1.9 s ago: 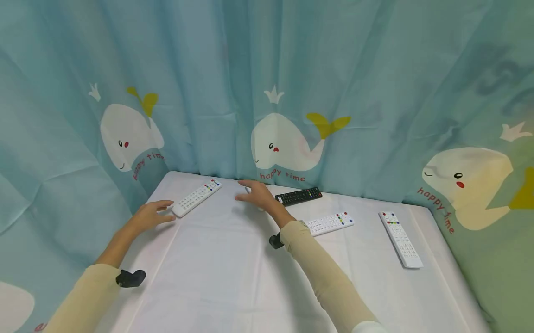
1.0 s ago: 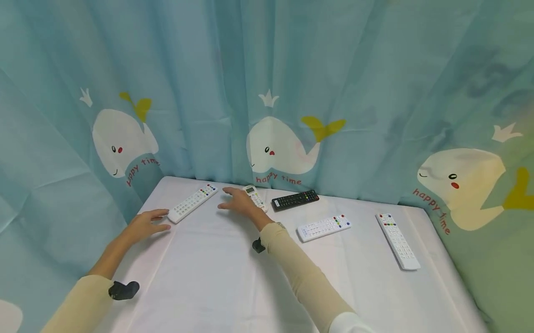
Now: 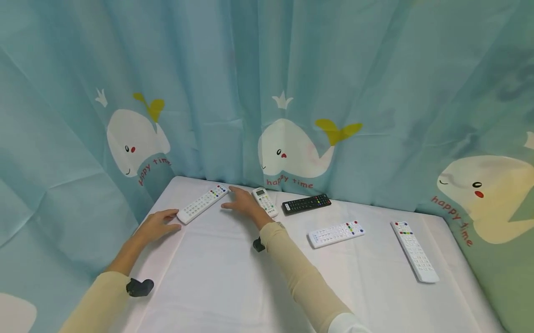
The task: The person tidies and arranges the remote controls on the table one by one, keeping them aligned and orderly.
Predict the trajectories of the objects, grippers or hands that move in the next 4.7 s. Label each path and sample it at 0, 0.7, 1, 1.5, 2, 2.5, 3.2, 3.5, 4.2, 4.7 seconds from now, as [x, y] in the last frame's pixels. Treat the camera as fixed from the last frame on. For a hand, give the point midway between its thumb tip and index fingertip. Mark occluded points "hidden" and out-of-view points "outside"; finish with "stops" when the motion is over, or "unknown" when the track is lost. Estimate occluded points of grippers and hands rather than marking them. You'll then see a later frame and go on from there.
long white remote with colored buttons: [203, 203] [203, 203] [202, 203] [203, 203] [204, 204] [205, 203] [211, 208] [210, 210] [207, 215] [204, 220]
left hand: [178, 220] [179, 219] [180, 218] [180, 219] [181, 219] [183, 219] [188, 225] [189, 229] [186, 236] [184, 242]

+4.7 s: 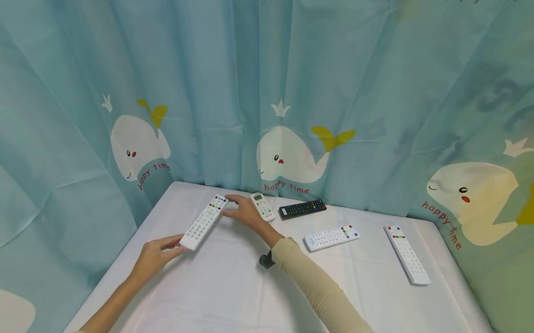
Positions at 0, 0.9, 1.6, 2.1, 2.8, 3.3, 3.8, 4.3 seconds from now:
long white remote with colored buttons: [204, 222] [198, 237] [190, 247] [188, 251] [190, 257] stops
left hand: [184, 243] [179, 263] [172, 274] [170, 279] [173, 286] stops
right hand: [222, 205] [213, 217] [206, 226] [204, 232] [206, 236] stops

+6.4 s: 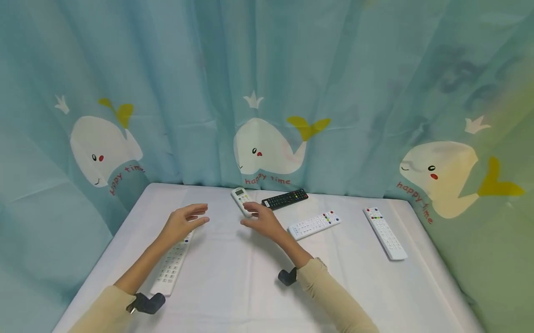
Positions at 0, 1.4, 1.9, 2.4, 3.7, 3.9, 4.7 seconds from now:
left hand: [207, 213] [230, 200] [231, 198] [232, 197] [236, 200] [235, 201] [231, 203]
right hand: [242, 213] [258, 214] [254, 215] [254, 214] [252, 217] [252, 218] [249, 223]

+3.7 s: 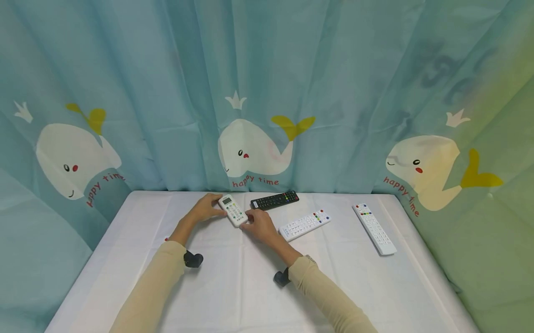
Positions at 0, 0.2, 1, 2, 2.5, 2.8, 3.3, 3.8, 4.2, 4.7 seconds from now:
small white remote with display: [233, 210] [233, 211] [229, 214] [221, 231] [216, 239] [213, 243] [211, 251] [208, 257] [205, 259] [201, 260]
left hand: [224, 204] [223, 205] [219, 207] [212, 222] [208, 230] [205, 234] [206, 240] [203, 246] [202, 248] [198, 249]
right hand: [241, 221] [241, 221] [238, 227] [230, 246] [224, 254] [221, 256] [216, 264] [211, 271] [209, 275] [205, 273]

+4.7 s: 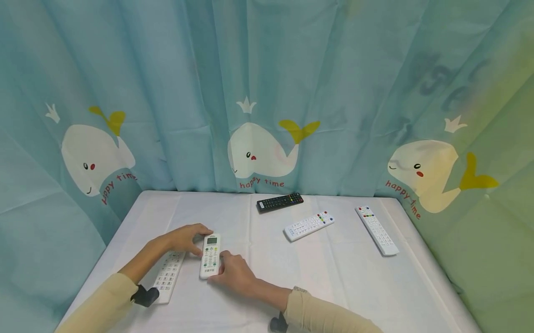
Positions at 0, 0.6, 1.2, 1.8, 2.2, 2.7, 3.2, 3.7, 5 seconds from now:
left hand: [207, 246] [206, 250] [205, 253] [203, 252] [206, 240] [217, 233] [225, 220] [235, 212] [251, 204]
right hand: [213, 269] [211, 274] [210, 277] [212, 278] [216, 278] [231, 264] [248, 239] [267, 221] [299, 202]

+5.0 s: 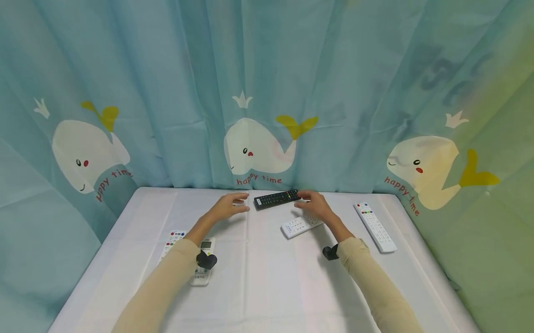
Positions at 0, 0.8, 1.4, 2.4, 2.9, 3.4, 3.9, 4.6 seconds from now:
black remote: [277, 199] [277, 199] [278, 199] [278, 199] [277, 200] [274, 200] [270, 204] [262, 212]
left hand: [248, 202] [253, 201] [255, 200] [258, 203] [258, 206] [257, 208] [254, 213] [246, 226]
right hand: [297, 199] [300, 198] [298, 198] [296, 198] [295, 197] [293, 196] [289, 197] [281, 202]

